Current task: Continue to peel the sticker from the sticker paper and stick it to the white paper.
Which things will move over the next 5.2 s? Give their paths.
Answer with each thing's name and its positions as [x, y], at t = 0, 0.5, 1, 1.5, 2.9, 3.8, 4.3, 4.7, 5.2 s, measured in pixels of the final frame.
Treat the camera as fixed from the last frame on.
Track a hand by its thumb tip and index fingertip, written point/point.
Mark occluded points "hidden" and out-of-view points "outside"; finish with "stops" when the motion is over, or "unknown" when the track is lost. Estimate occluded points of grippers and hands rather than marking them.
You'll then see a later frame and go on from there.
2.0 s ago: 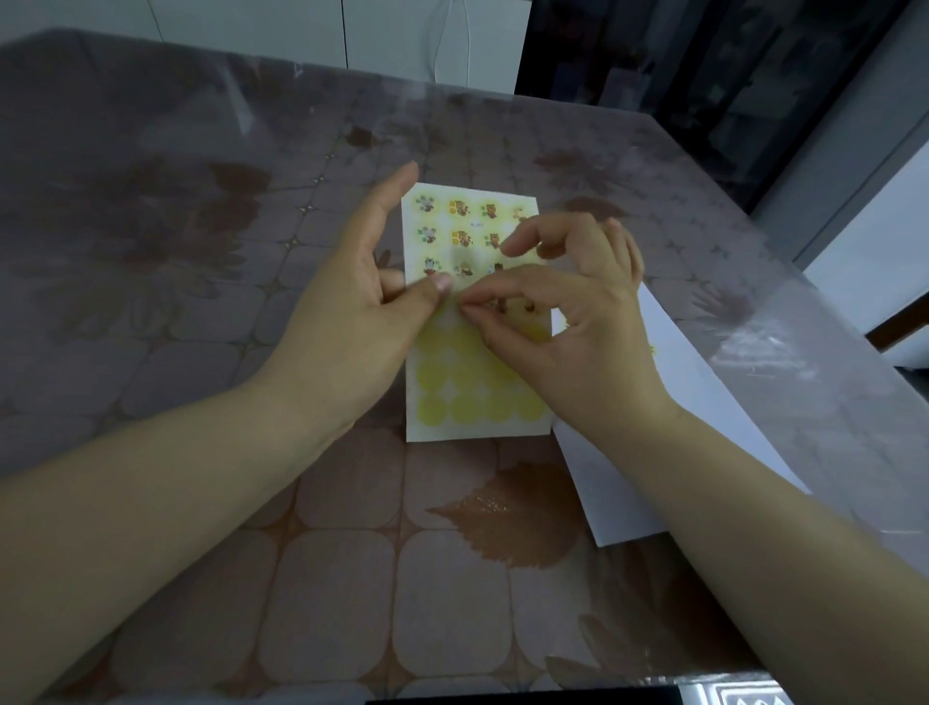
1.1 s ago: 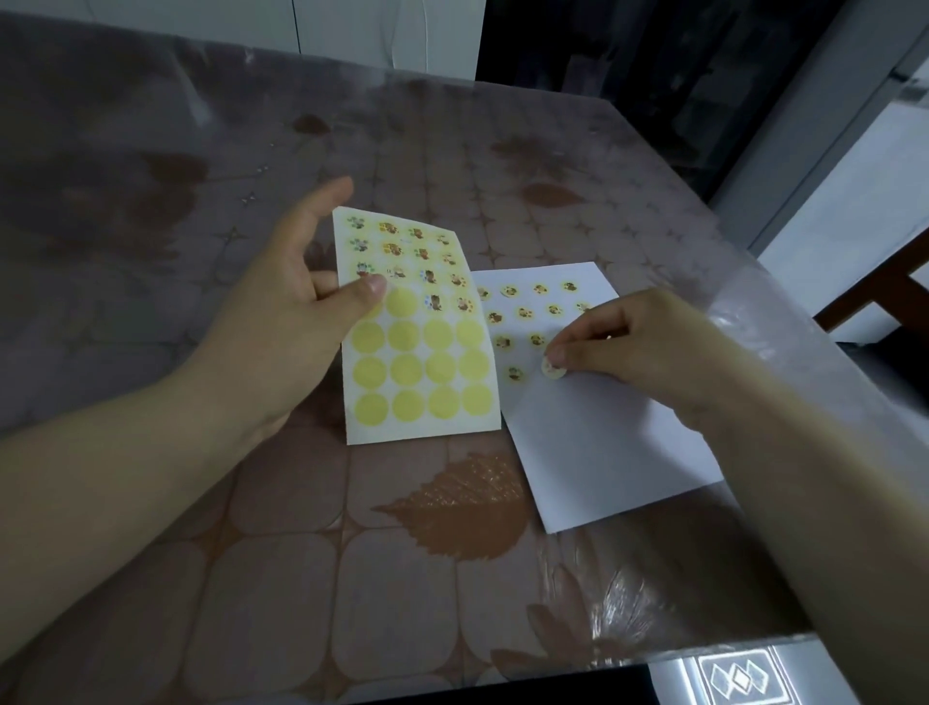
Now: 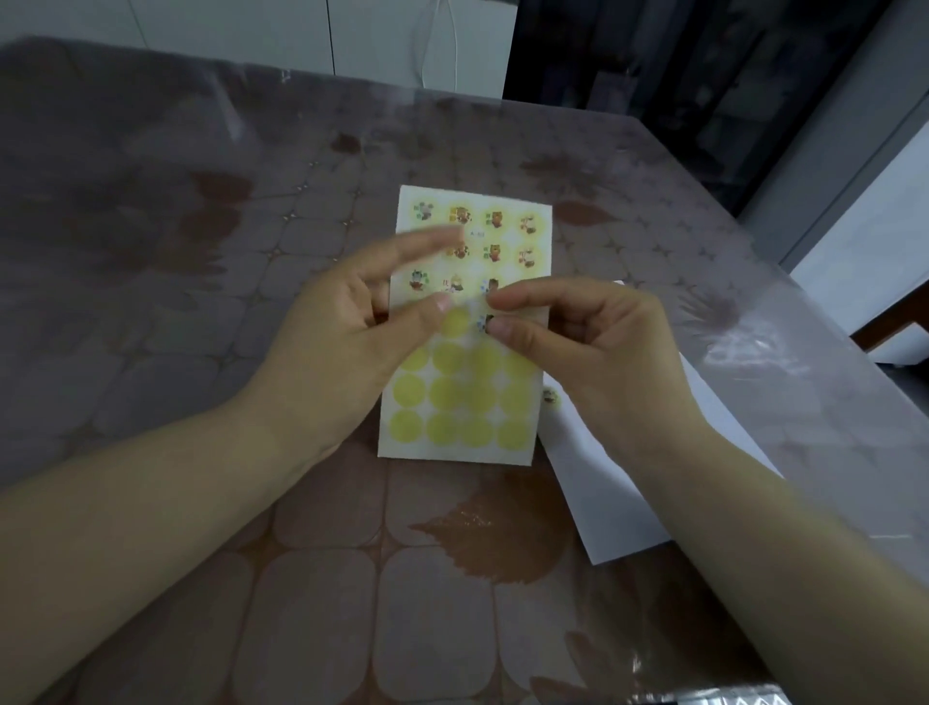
yellow sticker sheet: [467, 326] [464, 330] [463, 316] [461, 321] [445, 343] [457, 356] [456, 362] stops
round cartoon sticker: [485, 323] [478, 315] [485, 310] [484, 308] [468, 333] [477, 354] [494, 353] [540, 330] [637, 379]
left hand: [463, 298]/[473, 225] [477, 315]/[484, 295] [477, 305]/[477, 273] [478, 308]/[485, 248] [462, 291]/[472, 262] [477, 321]/[495, 320] [476, 318]/[488, 270] [492, 322]/[500, 271] [472, 316]/[488, 271]
right hand: [487, 321]/[490, 299] [485, 321]/[489, 283] [484, 317]/[492, 271] [481, 311]/[497, 285] [469, 326]/[466, 316] [471, 360]/[479, 352] [486, 356]/[492, 350] [537, 335]/[544, 329] [627, 375]/[624, 375]

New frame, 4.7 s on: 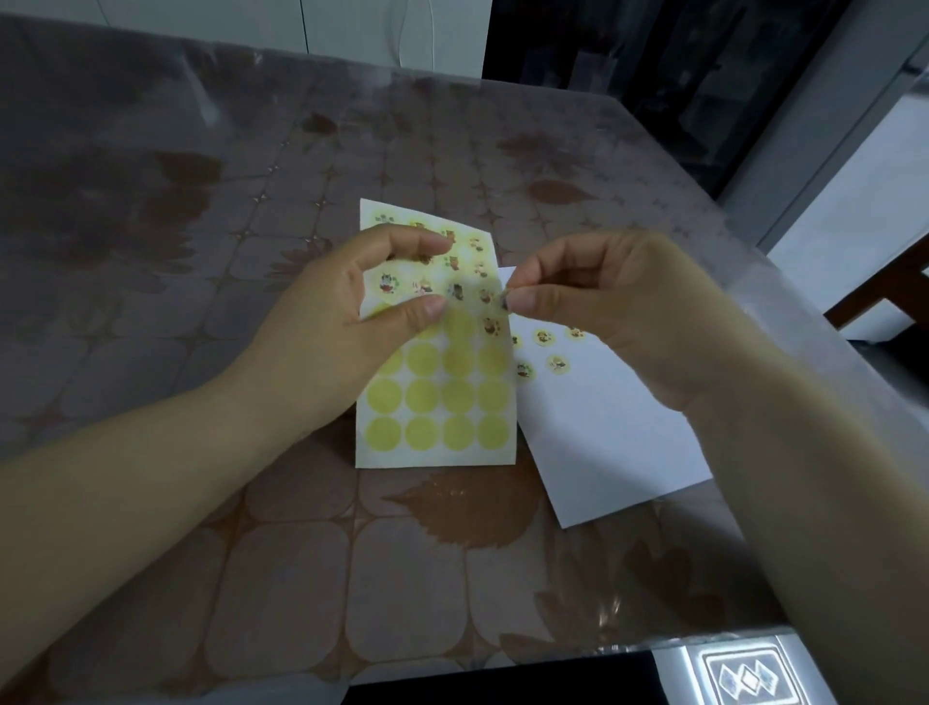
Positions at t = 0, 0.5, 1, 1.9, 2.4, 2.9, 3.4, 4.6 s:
yellow sticker sheet: [437, 334] [432, 337] [434, 344] [428, 318] [421, 310] [420, 307] [416, 308] [418, 315]
round cartoon sticker: [507, 301] [608, 351] [596, 358] hidden hidden hidden hidden hidden
round cartoon sticker: [492, 327] [484, 323] [486, 335] [481, 301] [474, 297] [472, 298] [473, 295] [465, 290]
round cartoon sticker: [486, 295] [478, 296] [483, 305] [477, 264] [476, 267] [478, 270] [470, 257] [464, 254]
left hand: [460, 295]/[467, 243] [441, 290]/[455, 244] [443, 296]/[447, 208] [445, 283]/[425, 195] [450, 291]/[434, 182] [467, 297]/[439, 182] [453, 288]/[432, 185] [440, 287]/[430, 194]
right hand: [504, 306]/[511, 299] [598, 347]/[595, 348] [583, 346]/[584, 349] [471, 310]/[472, 275] [474, 305]/[472, 275] [473, 307]/[474, 287] [468, 306]/[484, 247] [470, 299]/[463, 258]

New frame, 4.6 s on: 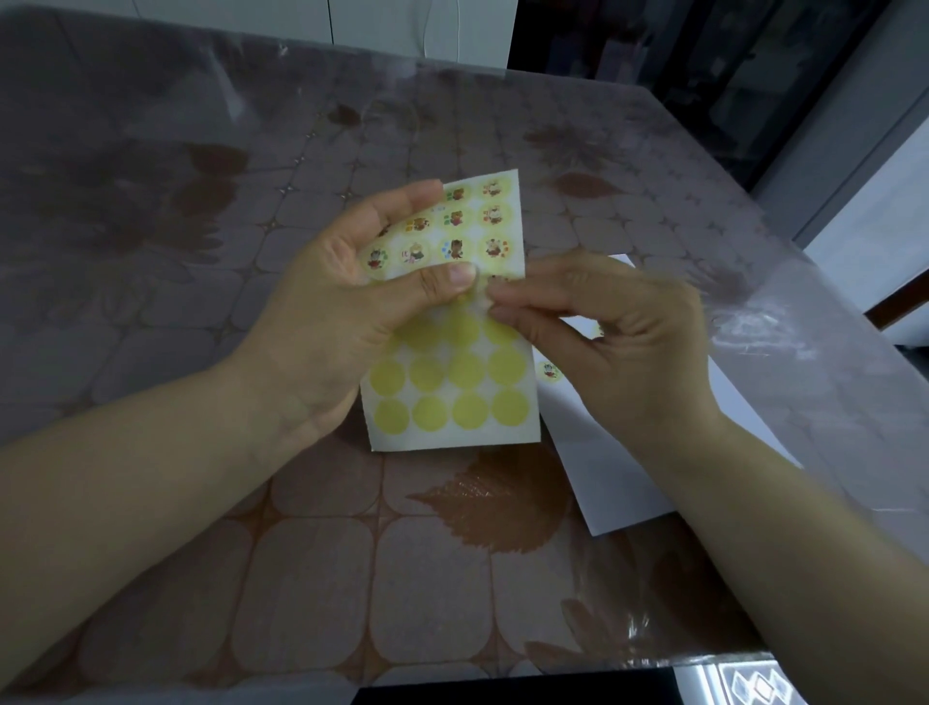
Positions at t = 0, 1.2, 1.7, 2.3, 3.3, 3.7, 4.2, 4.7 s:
yellow sticker sheet: [447, 311] [458, 342] [455, 346] [454, 352] [440, 401] [442, 404] [493, 323] [487, 319]
round cartoon sticker: [496, 286] [501, 295] hidden hidden [473, 335] [473, 333] [491, 268] [487, 272]
round cartoon sticker: [496, 249] hidden hidden hidden [433, 323] hidden hidden hidden
left hand: [472, 282]/[462, 186] [512, 304]/[517, 265] [491, 301]/[490, 292] [489, 294]/[491, 303] [486, 368]/[471, 335] [475, 307]/[465, 340] [485, 276]/[493, 295] [484, 282]/[517, 284]
right hand: [501, 295]/[495, 252] [524, 304]/[513, 256] [476, 355]/[478, 271] [478, 343]/[475, 273] [481, 311]/[509, 297] [474, 322]/[499, 315] [481, 269]/[487, 251] [491, 278]/[483, 258]

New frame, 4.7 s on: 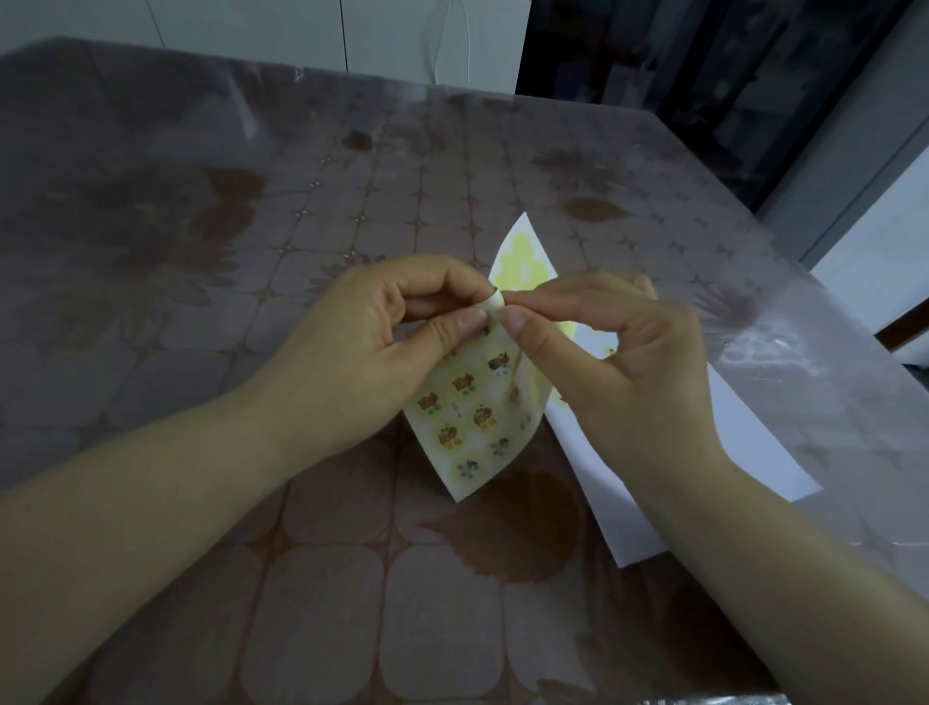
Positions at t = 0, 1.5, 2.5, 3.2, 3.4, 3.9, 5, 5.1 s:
yellow sticker sheet: [501, 349] [501, 340] [541, 325] [522, 400] [505, 393] [507, 431] [454, 487] [455, 486]
round cartoon sticker: [501, 302] [507, 310] [498, 314] [496, 345] [496, 350] [511, 362] [672, 366] [666, 374]
round cartoon sticker: hidden hidden [487, 354] [482, 378] [477, 380] hidden [449, 410] [451, 410]
left hand: [497, 311]/[531, 315] [517, 289]/[519, 331] [490, 283]/[510, 324] [488, 306]/[493, 349] [505, 307]/[503, 349] [483, 378]/[521, 348] [495, 452]/[494, 408] [503, 461]/[498, 399]
right hand: [505, 309]/[497, 289] [494, 311]/[508, 268] [497, 303]/[508, 302] [492, 347]/[509, 331] [494, 351]/[492, 310] [505, 365]/[513, 362] [662, 367]/[663, 369] [656, 372]/[656, 372]

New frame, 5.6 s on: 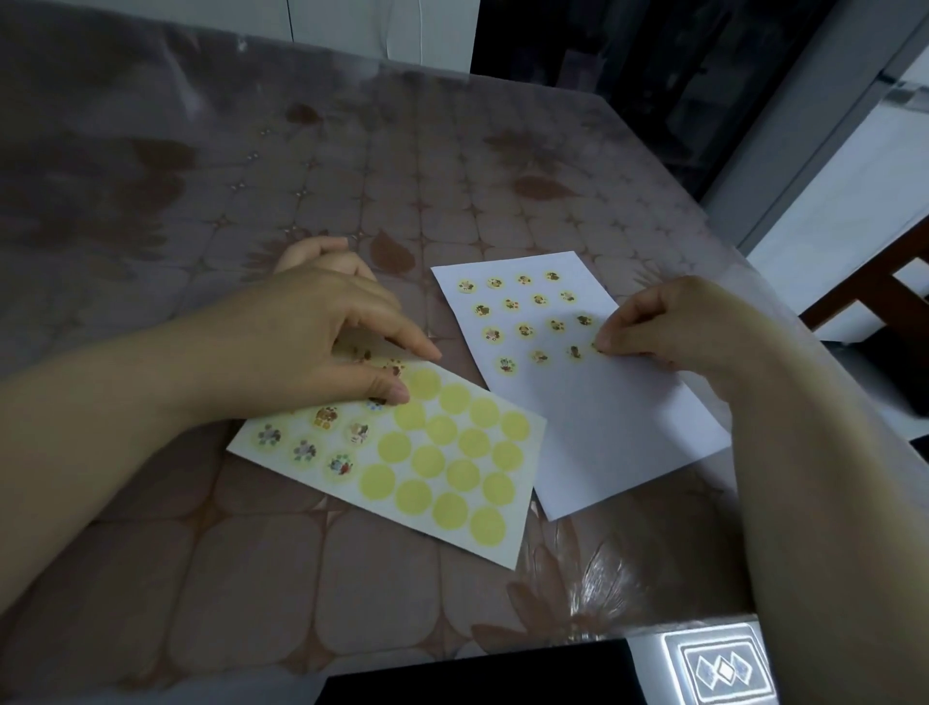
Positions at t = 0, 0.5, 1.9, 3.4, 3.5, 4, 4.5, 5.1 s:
yellow sticker sheet: [398, 436] [407, 417] [418, 371] [416, 368] [416, 369] [421, 372] [442, 328] [402, 323]
round cartoon sticker: [393, 368] [405, 344] [438, 300] [426, 305] [423, 306] [432, 310] [485, 263] [451, 264]
left hand: [423, 402]/[468, 334] [421, 361]/[462, 269] [441, 307]/[435, 250] [429, 282]/[446, 260] [432, 287]/[447, 266] [429, 283]/[434, 273] [414, 303]/[436, 261] [451, 302]/[417, 262]
right hand: [588, 344]/[598, 333] [428, 343]/[463, 323] [433, 307]/[437, 264] [425, 303]/[431, 268] [422, 304]/[424, 274] [427, 309]/[436, 290] [500, 254]/[485, 243] [448, 297]/[451, 259]

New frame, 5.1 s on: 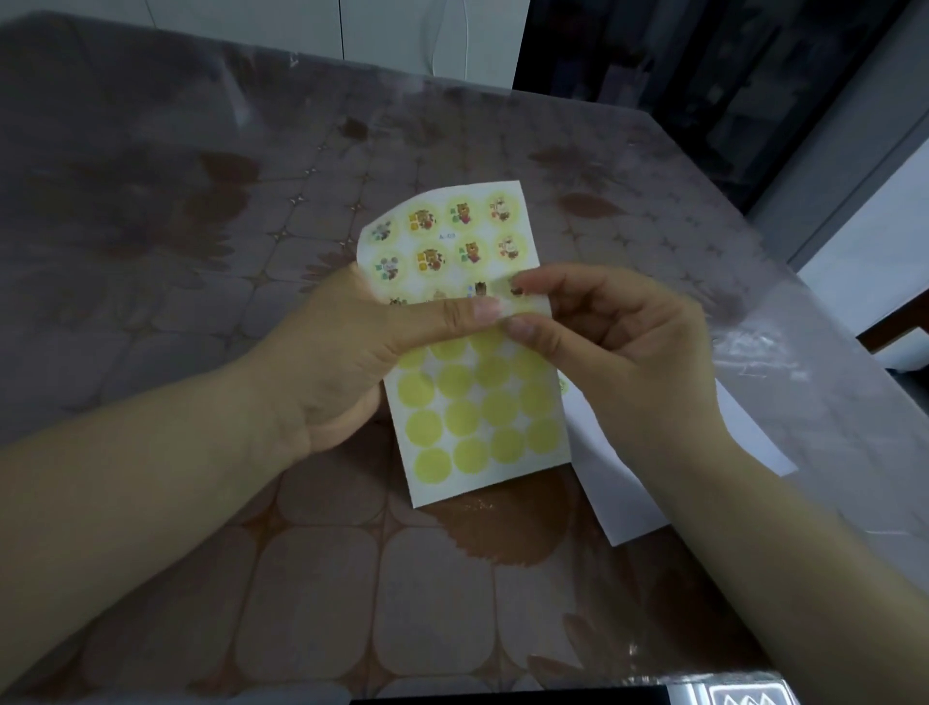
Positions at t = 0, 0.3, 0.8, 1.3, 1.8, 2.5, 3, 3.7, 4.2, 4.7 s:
yellow sticker sheet: [464, 343] [460, 335] [463, 337] [461, 342] [458, 343] [442, 407] stops
round cartoon sticker: [518, 288] [515, 284] [519, 304] [532, 303] [513, 302] [506, 324] [491, 325] [501, 348] [535, 366] [608, 390]
left hand: [517, 325]/[475, 281] [492, 325]/[485, 286] [512, 324]/[474, 269] [503, 344]/[512, 294] [479, 301]/[495, 280] [449, 355]/[465, 211] [505, 330]/[501, 337] [510, 351]/[508, 359] unknown
right hand: [514, 321]/[518, 282] [516, 302]/[532, 257] [523, 299]/[525, 279] [536, 296]/[527, 299] [509, 317]/[523, 288] [515, 322]/[513, 325] [499, 318]/[501, 291] [500, 336]/[503, 345] [527, 350]/[524, 380] [592, 364]/[602, 378]

